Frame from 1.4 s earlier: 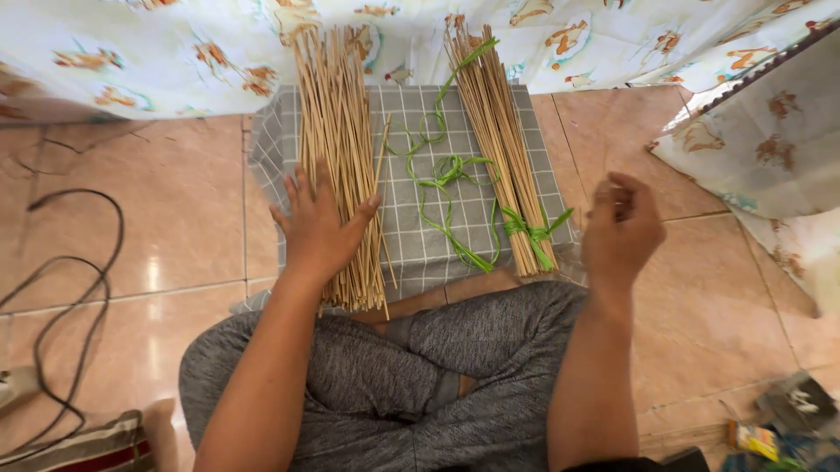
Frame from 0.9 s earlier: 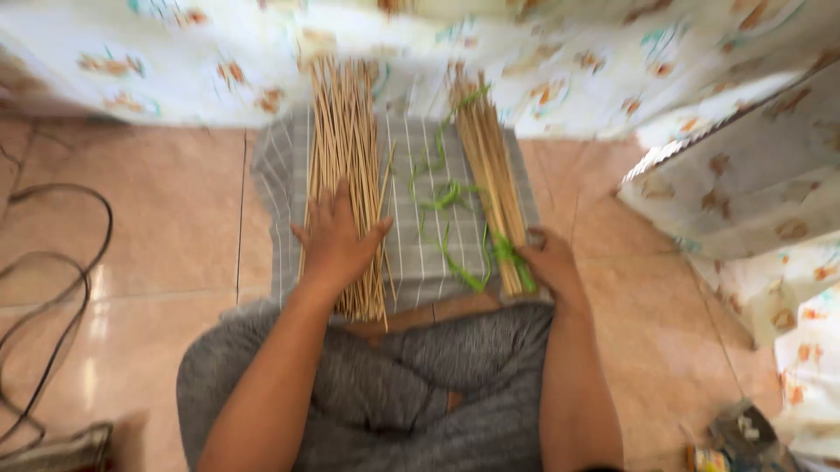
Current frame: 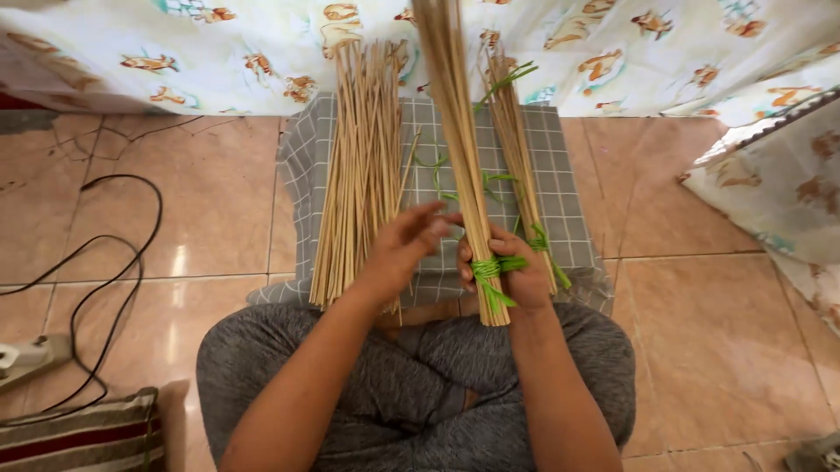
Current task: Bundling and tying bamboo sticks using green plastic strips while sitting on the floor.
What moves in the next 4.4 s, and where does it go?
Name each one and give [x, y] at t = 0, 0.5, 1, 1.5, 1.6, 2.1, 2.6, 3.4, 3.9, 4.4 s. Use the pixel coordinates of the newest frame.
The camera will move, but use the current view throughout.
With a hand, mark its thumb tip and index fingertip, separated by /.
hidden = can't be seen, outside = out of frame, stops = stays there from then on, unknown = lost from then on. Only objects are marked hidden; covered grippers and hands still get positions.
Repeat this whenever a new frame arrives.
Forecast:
thick bundle of bamboo sticks: [461, 144] [342, 148] [363, 152] [371, 153] [374, 153] [394, 147] [345, 151] [344, 147] [277, 140] [324, 140]
green plastic strip: [490, 270] [427, 259] [415, 263] [411, 263] [409, 264] [397, 283] [434, 282] [447, 301] [446, 268] [427, 284]
left hand: [440, 228]/[441, 202] [408, 197]/[406, 207] [396, 191]/[404, 187] [395, 187]/[404, 203] [396, 187]/[406, 207] [411, 194]/[413, 233] [370, 179]/[387, 201] [384, 192]/[402, 212] [350, 178]/[356, 196] [402, 199]/[429, 228]
right hand: [492, 242]/[455, 215] [488, 223]/[453, 218] [427, 265]/[426, 249] [427, 265]/[429, 260] [426, 266]/[427, 260] [421, 282]/[422, 292] [541, 211]/[497, 231] [449, 252]/[426, 287] [512, 220]/[504, 241] [444, 241]/[427, 224]

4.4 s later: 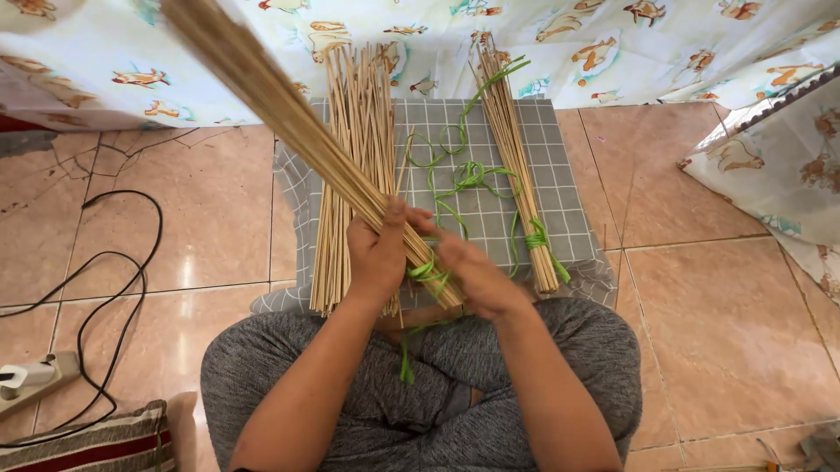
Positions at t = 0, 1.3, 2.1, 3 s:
thick bundle of bamboo sticks: [315, 142] [414, 184] [377, 175] [379, 175]
green plastic strip: [425, 281] [437, 239] stops
left hand: [395, 197]/[423, 225] [412, 259]/[380, 228] [388, 204]/[345, 165] [348, 190]/[313, 165]
right hand: [439, 237]/[423, 220] [462, 229]/[483, 189] [458, 251]/[466, 212] [458, 243]/[461, 213]

